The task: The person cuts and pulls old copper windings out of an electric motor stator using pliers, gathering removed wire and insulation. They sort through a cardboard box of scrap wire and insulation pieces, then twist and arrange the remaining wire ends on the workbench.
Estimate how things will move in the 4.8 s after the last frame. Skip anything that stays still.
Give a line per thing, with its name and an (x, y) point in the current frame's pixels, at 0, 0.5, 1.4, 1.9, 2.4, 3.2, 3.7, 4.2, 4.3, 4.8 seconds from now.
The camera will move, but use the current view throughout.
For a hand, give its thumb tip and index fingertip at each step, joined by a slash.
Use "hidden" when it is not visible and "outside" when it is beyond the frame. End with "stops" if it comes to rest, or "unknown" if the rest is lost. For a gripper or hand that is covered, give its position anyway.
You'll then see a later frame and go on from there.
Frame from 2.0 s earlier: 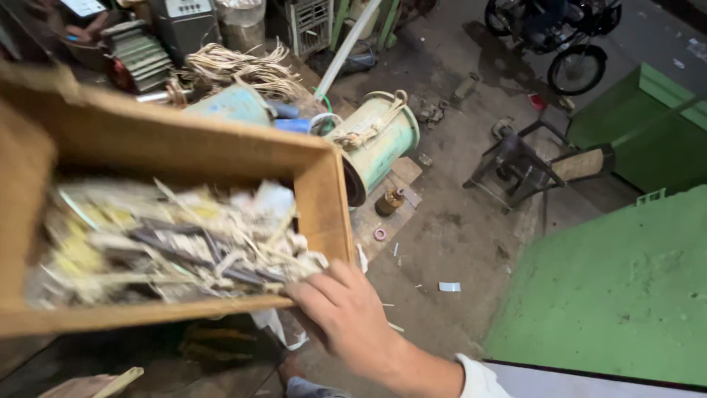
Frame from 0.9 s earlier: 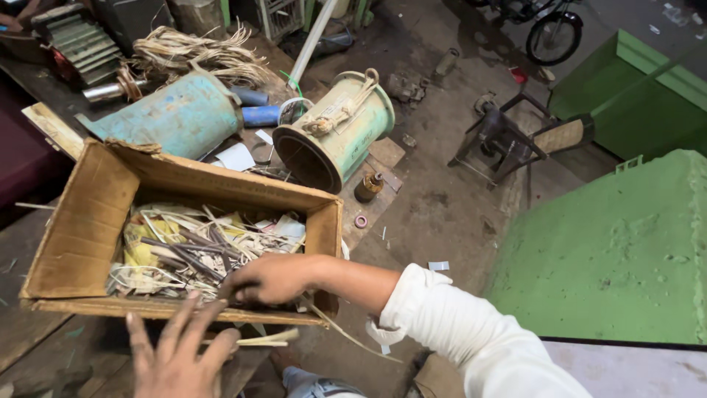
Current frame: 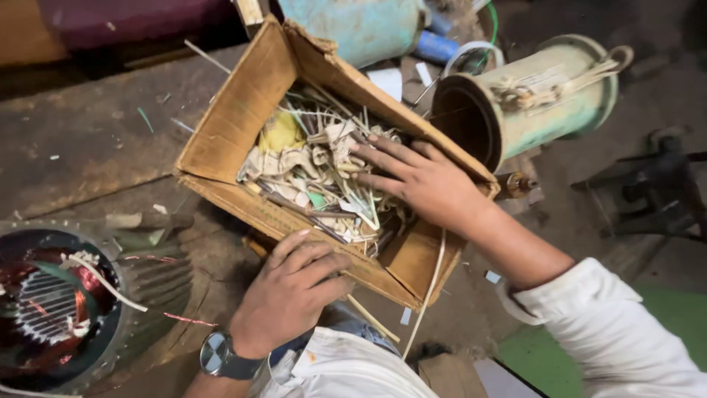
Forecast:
cardboard box of scraps: (335, 171) (332, 169) (328, 161) (327, 161) (330, 161) (327, 163) stops
short cream insulation sleeves: (373, 318) (373, 314) (374, 305) (375, 300) (376, 298) (370, 302) (376, 305) stops
left hand: (326, 290)/(342, 290) (328, 288)/(341, 287) (336, 283)/(342, 279) (335, 281)/(342, 275) (336, 277)/(344, 274) (331, 285)/(340, 279) (336, 286)/(346, 280) stops
right hand: (395, 187)/(354, 172) (394, 198)/(343, 193) (381, 192)/(368, 173) (360, 185)/(341, 182) (380, 177)/(363, 158) (371, 172)/(357, 160) (363, 212)/(337, 214) (374, 189)/(352, 179) (382, 188)/(357, 183) (350, 205)/(340, 202)

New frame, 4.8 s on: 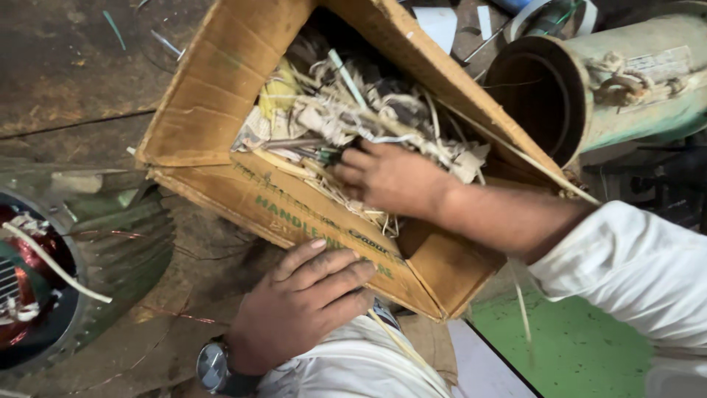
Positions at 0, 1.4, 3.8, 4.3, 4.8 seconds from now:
cardboard box of scraps: (348, 144) (356, 154) outside outside outside
right hand: (371, 194)/(358, 186) (372, 177)/(335, 164) (619, 23)/outside (407, 223)/(420, 211) (273, 317)/(276, 303)

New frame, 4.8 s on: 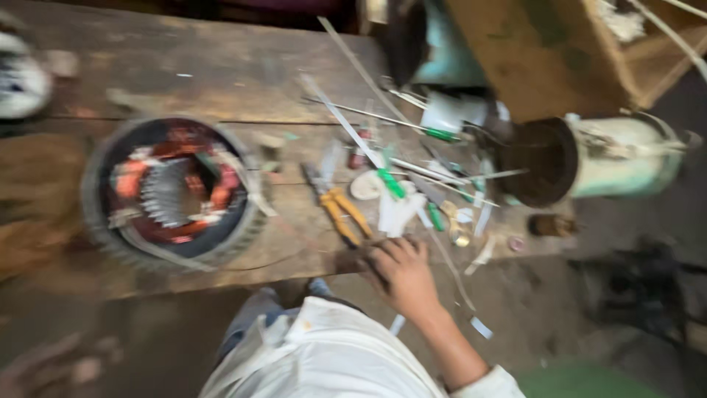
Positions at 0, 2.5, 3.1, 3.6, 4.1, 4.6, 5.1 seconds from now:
left hand: (90, 356)/(71, 346) outside outside/(30, 254) outside outside/(3, 268) (16, 286)/(9, 283) outside
right hand: (365, 268)/(370, 256) (297, 303)/(297, 289) (303, 307)/(304, 296) (298, 308)/(299, 292) (307, 311)/(308, 296) (309, 317)/(311, 303) (304, 323)/(304, 307)

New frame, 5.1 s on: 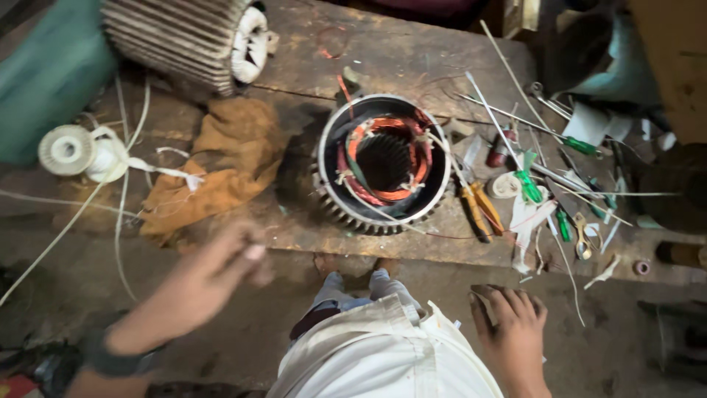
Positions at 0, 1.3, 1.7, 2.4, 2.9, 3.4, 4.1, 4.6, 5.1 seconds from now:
left hand: (254, 248)/(258, 241) (311, 178)/(294, 185) (315, 112)/(303, 112) (394, 237)/(393, 223) (497, 340)/(488, 332) (538, 347)/(525, 365) (308, 356)/(306, 314) (200, 252)/(204, 250) (258, 267)/(259, 274)
right hand: (475, 303)/(477, 289) (495, 268)/(494, 254) (502, 276)/(505, 262) (492, 273)/(495, 259) (519, 275)/(522, 262) (529, 254)/(530, 241) (513, 252)/(512, 237) (496, 264)/(496, 251) (455, 282)/(459, 274)

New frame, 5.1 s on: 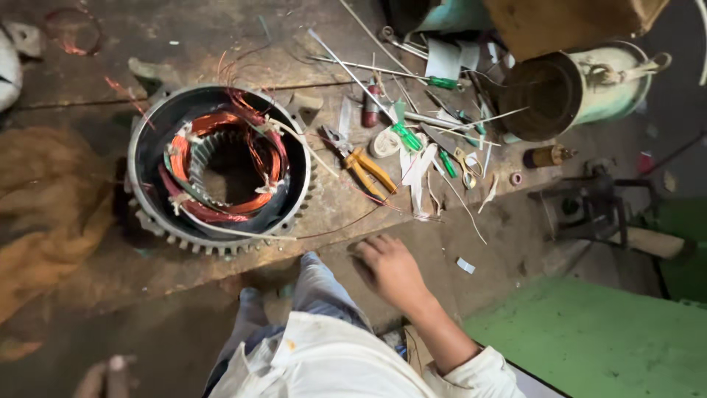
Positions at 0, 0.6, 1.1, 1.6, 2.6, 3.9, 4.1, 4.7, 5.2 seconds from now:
yellow-handled pliers: (359, 164) (367, 140) (381, 134) (376, 154) (371, 158) stops
flat steel knife blade: (345, 116) (345, 116) (354, 157) (363, 197) hidden outside outside (233, 380) (191, 339)
copper lead wire with white sleeve: (237, 232) (237, 232) (237, 232) (262, 234) (213, 239) (130, 278) (176, 270) (145, 292) (148, 297)
left hand: (134, 330)/(142, 335) (154, 343)/(159, 339) (265, 311)/(257, 306) (350, 248)/(342, 229) (304, 268)/(318, 242) (146, 273)/(120, 276) (205, 320)/(215, 316) outside outside
right hand: (359, 261)/(360, 252) (381, 166)/(375, 132) (349, 200)/(347, 165) (367, 218)/(368, 176) (386, 267)/(383, 250) (288, 388)/(284, 380) outside (217, 372)/(208, 358) (216, 356)/(214, 348)

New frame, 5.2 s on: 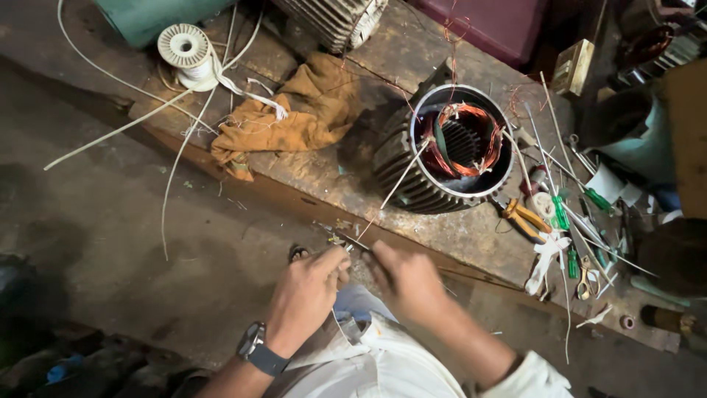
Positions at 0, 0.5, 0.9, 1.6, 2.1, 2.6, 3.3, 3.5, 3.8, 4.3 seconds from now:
flat steel knife blade: (351, 240) (364, 258) (404, 215) (370, 249) (360, 251) (370, 259) (390, 230) (412, 241) (410, 230) (408, 213)
copper lead wire with white sleeve: (403, 177) (409, 185) (423, 184) (420, 179) (411, 189) (416, 178) (406, 191) (414, 194) (416, 190) (420, 178)
left hand: (336, 267)/(345, 264) (361, 275)/(364, 268) (363, 278)/(371, 262) (376, 271)/(376, 268) (346, 278)/(357, 259) (369, 270)/(366, 269) (345, 282)/(347, 263) (348, 287)/(354, 260) (352, 293)/(363, 270) (371, 269)/(376, 259)
right hand: (379, 254)/(384, 246) (394, 266)/(394, 255) (400, 250)/(401, 238) (400, 260)/(399, 247) (391, 257)/(389, 239) (392, 262)/(391, 248) (403, 258)/(398, 242) (425, 266)/(430, 256) (398, 253)/(399, 242) (407, 256)/(411, 245)

